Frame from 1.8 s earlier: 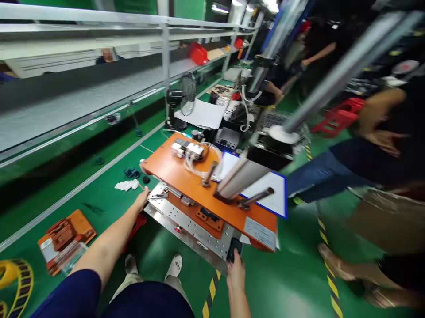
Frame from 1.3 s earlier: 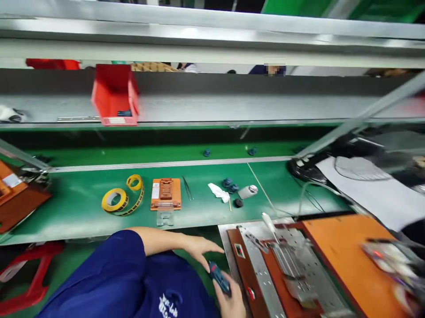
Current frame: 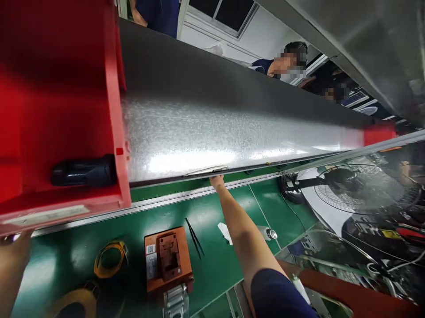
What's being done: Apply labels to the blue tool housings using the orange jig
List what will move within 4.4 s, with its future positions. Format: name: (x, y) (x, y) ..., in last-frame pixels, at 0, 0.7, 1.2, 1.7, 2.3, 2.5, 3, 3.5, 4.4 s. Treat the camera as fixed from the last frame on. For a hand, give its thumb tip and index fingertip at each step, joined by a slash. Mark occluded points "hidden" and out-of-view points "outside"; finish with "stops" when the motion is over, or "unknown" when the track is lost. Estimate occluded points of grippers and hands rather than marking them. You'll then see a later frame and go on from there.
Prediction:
blue tool housing: (209, 184) (168, 265) (199, 284) (172, 259) (170, 254) stops
black tweezers: (194, 238) (194, 238) (194, 238) (194, 238) (194, 238) (195, 237) (196, 235) (183, 257) (185, 239)
yellow label roll: (73, 306) (73, 306) (73, 306) (73, 306) (73, 306) (73, 306) outside outside outside
clear hinged jig lid: (176, 303) (176, 303) (176, 303) (176, 303) (180, 315) (173, 272) (173, 266) stops
right hand: (206, 173)/(210, 169) (182, 281)/(177, 266) (215, 302)/(205, 268) (176, 281)/(172, 246) (189, 252)/(186, 238) (196, 250)/(200, 239) (202, 249)/(200, 243) (168, 274)/(169, 263) (175, 257)/(176, 250)

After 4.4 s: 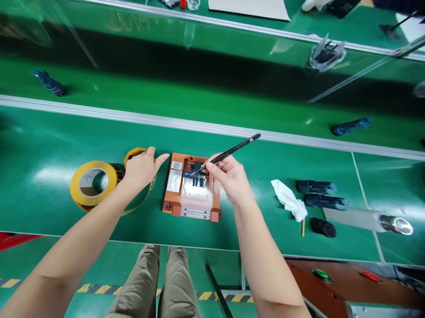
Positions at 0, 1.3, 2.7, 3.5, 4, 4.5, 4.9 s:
blue tool housing: (198, 174) (198, 174) (198, 174) (201, 176) (213, 235) outside hidden
black tweezers: (226, 154) (234, 161) (251, 178) stops
yellow label roll: (94, 184) (107, 188) stops
left hand: (165, 156)/(153, 150) (194, 217)/(200, 201) (182, 240)/(188, 221) (175, 231)/(185, 217) unknown
right hand: (207, 164)/(209, 162) (215, 173)/(216, 170) (214, 197)/(202, 189) (192, 187)/(203, 170) unknown

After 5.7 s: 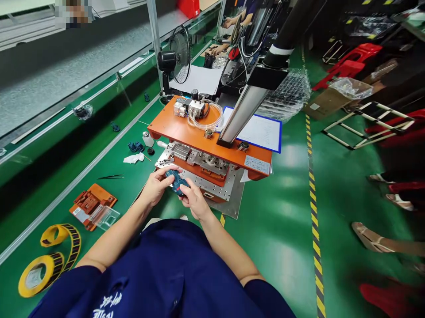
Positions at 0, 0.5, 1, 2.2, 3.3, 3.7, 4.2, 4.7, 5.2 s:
blue tool housing: (177, 182) (169, 182) (153, 173) (157, 171) (161, 190) (181, 193) (187, 195) (185, 195) (184, 196)
left hand: (175, 177)/(177, 168) (172, 167)/(170, 173) (155, 161)/(156, 166) (152, 168)/(160, 170) (164, 197)/(166, 188) (179, 201)/(184, 191) (185, 201)/(188, 192) (183, 202)/(186, 192) (182, 203)/(185, 193)
right hand: (180, 184)/(177, 183) (176, 177)/(169, 187) (150, 181)/(155, 169) (155, 183)/(160, 169) (161, 188)/(167, 186) (184, 192)/(186, 191) (192, 194)/(192, 192) (188, 194)/(189, 193) (187, 195)/(188, 193)

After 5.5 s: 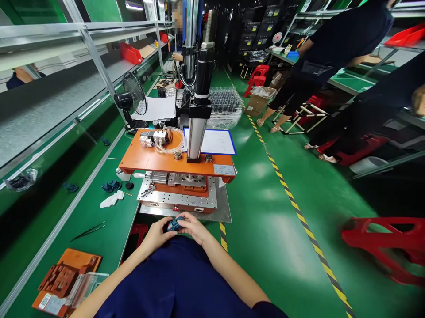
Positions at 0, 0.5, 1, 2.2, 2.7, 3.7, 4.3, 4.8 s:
blue tool housing: (175, 224) (173, 225) (174, 223) (172, 221) (175, 221) (185, 185) (193, 185) (194, 185)
blue tool housing: hidden hidden hidden hidden hidden (204, 192) (224, 199) (177, 222)
left hand: (175, 233)/(175, 220) (174, 234)/(174, 221) (174, 231)/(174, 219) (172, 229)/(173, 217) (174, 229)/(175, 217) (183, 190)/(185, 181) (187, 181)/(184, 179) (138, 192)/(136, 192)
right hand: (178, 222)/(178, 219) (177, 221)/(177, 220) (177, 220)/(177, 218) (175, 218)/(176, 216) (177, 218)/(177, 216) (204, 195)/(206, 189) (224, 199)/(221, 201) unknown

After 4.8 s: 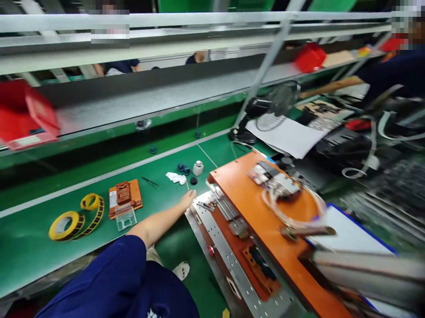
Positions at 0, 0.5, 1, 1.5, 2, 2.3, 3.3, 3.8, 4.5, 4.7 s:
blue tool housing: (206, 266) (148, 217) (58, 177) (59, 181) stops
blue tool housing: (153, 149) (153, 149) (153, 149) (146, 153) (116, 184) (124, 191) stops
black tweezers: (150, 183) (150, 183) (150, 183) (150, 183) (150, 183) (150, 183) (151, 184) (142, 180) (104, 184) (109, 183)
left hand: (199, 194)/(197, 191) (150, 227)/(157, 212) (69, 176)/(62, 175) unknown

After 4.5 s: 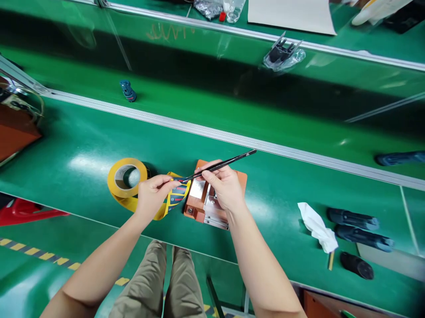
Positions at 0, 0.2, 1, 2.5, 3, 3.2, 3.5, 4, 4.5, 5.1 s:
blue tool housing: (226, 186) (226, 186) (226, 186) (226, 186) (226, 186) (226, 186) (226, 186) (225, 186) outside hidden
black tweezers: (219, 165) (230, 168) (270, 179) (321, 194) (268, 193) stops
clear hinged jig lid: (215, 207) (215, 207) (215, 207) (225, 201) (211, 243) (209, 241) (209, 241) (209, 241) (209, 241) hidden
left hand: (177, 182)/(174, 185) (178, 173)/(178, 173) (213, 230)/(219, 215) (228, 212)/(230, 181) (202, 258)/(215, 258) (199, 240)/(207, 222) (200, 235)/(206, 215) (199, 234)/(205, 215) (291, 314)/(268, 255) unknown
right hand: (202, 171)/(203, 168) (212, 172)/(212, 171) (249, 184)/(248, 183) (289, 191)/(287, 186) (255, 203)/(254, 188) (233, 210)/(223, 199) (233, 202)/(221, 193) (217, 198)/(229, 187) outside unknown

